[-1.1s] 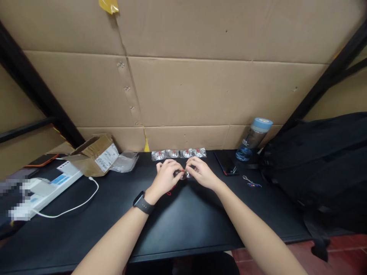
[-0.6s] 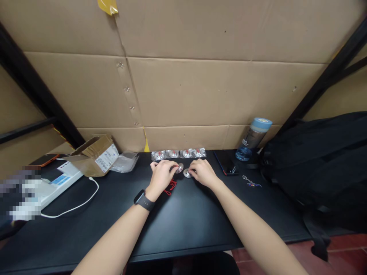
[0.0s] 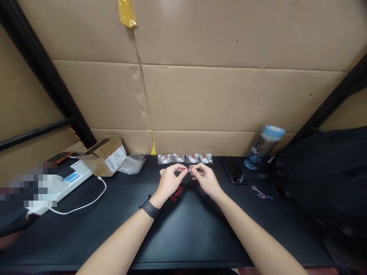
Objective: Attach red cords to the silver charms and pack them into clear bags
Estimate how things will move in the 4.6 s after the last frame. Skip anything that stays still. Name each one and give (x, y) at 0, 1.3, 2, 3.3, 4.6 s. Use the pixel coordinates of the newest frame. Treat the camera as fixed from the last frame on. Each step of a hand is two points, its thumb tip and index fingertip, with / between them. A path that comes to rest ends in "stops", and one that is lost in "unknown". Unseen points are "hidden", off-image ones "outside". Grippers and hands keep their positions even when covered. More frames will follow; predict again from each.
round silver charm: (189, 170) (190, 175) (199, 169) (193, 178) hidden
round silver charm: (191, 170) (192, 175) (201, 169) (195, 179) hidden
small clear plastic bag: hidden (129, 162) (171, 159) (183, 171) (189, 182)
left hand: (187, 170)/(187, 171) (154, 157)/(154, 155) (168, 163)/(175, 156) (187, 190)/(192, 185) (183, 185)/(190, 179)
right hand: (192, 170)/(193, 172) (194, 171)/(192, 167) (202, 164)/(200, 160) (198, 183)/(193, 180) (198, 176)/(191, 172)

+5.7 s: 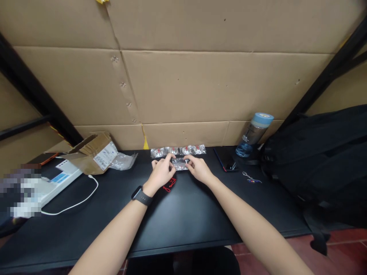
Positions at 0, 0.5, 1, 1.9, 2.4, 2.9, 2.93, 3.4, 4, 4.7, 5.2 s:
round silver charm: hidden hidden hidden (197, 168) (182, 164) (182, 163) (181, 163) (184, 164) (185, 172) stops
round silver charm: hidden hidden hidden hidden hidden hidden hidden hidden hidden (195, 165) (184, 163)
small clear plastic bag: (180, 163) (178, 165) (171, 160) stops
short red cord: hidden hidden hidden (174, 173) (179, 162) (180, 163) (180, 164) (183, 165) (185, 170) (185, 171) hidden
left hand: (174, 167)/(176, 160) (179, 171)/(178, 166) (168, 161)/(166, 164) (177, 172)/(176, 174) (181, 164)/(181, 164) (179, 164)/(181, 165) (179, 164)/(181, 165) (181, 165)/(182, 166) (183, 172)/(185, 167) (182, 169)/(179, 171) (184, 167)/(183, 165)
right hand: (187, 165)/(184, 162) (184, 166)/(182, 166) (192, 162)/(189, 159) (198, 174)/(194, 165) (183, 171)/(182, 157) (181, 172)/(183, 162) (181, 171)/(184, 163) (186, 167)/(185, 168) (189, 168)/(188, 168) (195, 170)/(193, 163) (184, 170)/(184, 161)

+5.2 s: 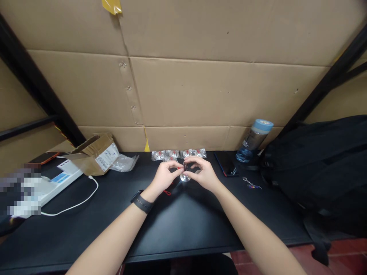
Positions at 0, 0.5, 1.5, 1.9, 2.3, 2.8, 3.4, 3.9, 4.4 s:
round silver charm: (185, 177) (185, 177) (185, 177) (185, 177) (185, 177) (185, 177) (187, 165) (184, 163) (184, 166)
round silver charm: (185, 167) (184, 167) (184, 168) (185, 169) (185, 171) (185, 174) (179, 167) (181, 164) (182, 166)
short red cord: (182, 168) (182, 168) (183, 168) (184, 169) (183, 170) (182, 173) (175, 165) (178, 163) (180, 165)
left hand: (185, 170)/(184, 169) (182, 168)/(183, 168) (183, 167)/(182, 170) (184, 168)/(183, 172) (186, 173)/(188, 169) (182, 172)/(184, 172) (177, 166)/(179, 166) (180, 163)/(180, 164) (178, 162)/(179, 164)
right hand: (185, 173)/(185, 164) (184, 175)/(185, 163) (187, 170)/(183, 169) (189, 170)/(186, 171) (189, 173)/(188, 175) (190, 172)/(184, 168) (190, 164)/(190, 165) (187, 163)/(187, 163) (187, 165)/(184, 160)

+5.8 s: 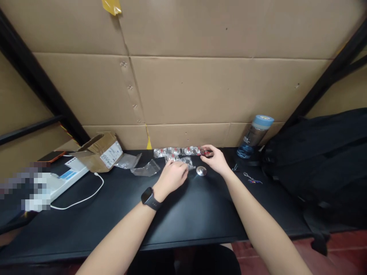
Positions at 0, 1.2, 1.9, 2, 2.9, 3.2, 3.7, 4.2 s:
round silver charm: (206, 153) (192, 176) hidden hidden hidden hidden hidden hidden
round silver charm: (204, 153) (190, 176) hidden hidden hidden hidden hidden hidden
small clear plastic bag: (186, 163) (183, 166) (185, 169) (185, 169) (184, 164) (185, 167) (185, 158) (180, 157)
left hand: (186, 171)/(186, 174) (185, 187)/(193, 182) (181, 186)/(192, 183) (180, 183)/(191, 183) (177, 168)/(178, 159) (182, 171)/(182, 169) (175, 169)/(176, 166) (147, 166)/(151, 159)
right hand: (202, 158)/(201, 149) (194, 178)/(189, 174) (190, 168)/(192, 167) (189, 167)/(191, 165) (192, 167)/(188, 159) (190, 172)/(186, 167) (189, 155)/(189, 156) (191, 161)/(189, 159)

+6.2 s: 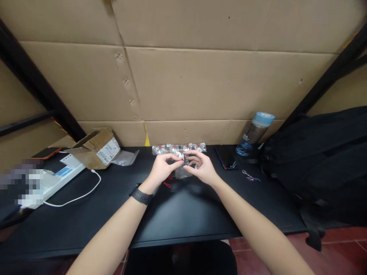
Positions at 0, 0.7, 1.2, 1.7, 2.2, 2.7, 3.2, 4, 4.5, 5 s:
round silver charm: (185, 160) (184, 161) (184, 161) (184, 160) (184, 160) (187, 170) (205, 159) hidden hidden (210, 158)
round silver charm: hidden hidden hidden hidden hidden hidden (199, 168) (199, 168) (193, 161) (184, 160)
short red cord: (182, 160) (181, 160) (180, 160) (181, 161) (184, 161) (187, 167) (208, 156) hidden hidden (211, 156)
short red cord: hidden hidden hidden hidden hidden hidden hidden (172, 168) (173, 165) (181, 160)
left hand: (183, 162)/(181, 161) (181, 162)/(182, 162) (180, 161)/(181, 162) (180, 162)/(181, 162) (182, 162)/(182, 163) (184, 169)/(186, 165) (169, 170)/(170, 171) (171, 165)/(170, 167) (174, 164)/(173, 165) (182, 160)/(183, 161)
right hand: (185, 168)/(185, 155) (184, 170)/(185, 156) (184, 170)/(185, 156) (183, 169)/(185, 158) (187, 162)/(185, 164) (188, 167)/(188, 168) (209, 155)/(209, 159) (203, 173)/(198, 166) (196, 168)/(193, 160) (184, 168)/(186, 157)

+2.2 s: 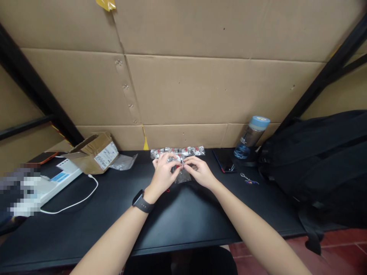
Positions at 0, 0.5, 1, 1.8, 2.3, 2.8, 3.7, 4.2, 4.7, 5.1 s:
round silver charm: (183, 164) (185, 174) (204, 162) hidden hidden (208, 162) stops
round silver charm: hidden hidden (198, 172) (198, 171) (192, 165) (183, 163) (184, 165) (188, 171) (183, 175) (182, 171)
short red cord: (182, 165) (185, 171) (206, 159) hidden hidden (210, 160) stops
short red cord: hidden hidden hidden (171, 172) (171, 169) (180, 164) (182, 166) (187, 170) (185, 173) (182, 169)
left hand: (180, 166)/(181, 167) (183, 173)/(185, 169) (168, 174)/(168, 175) (169, 169)/(168, 171) (172, 168)/(171, 169) (180, 164)/(181, 164) (181, 167)/(182, 168) (186, 173)/(188, 169) (185, 174)/(187, 174) (181, 169)/(182, 171)
right hand: (185, 166)/(184, 167) (187, 171)/(187, 172) (208, 159)/(208, 162) (201, 177)/(196, 170) (195, 171)/(192, 164) (183, 172)/(184, 161) (185, 167)/(184, 171) (190, 172)/(191, 175) (191, 168)/(191, 169) (210, 162)/(208, 161)

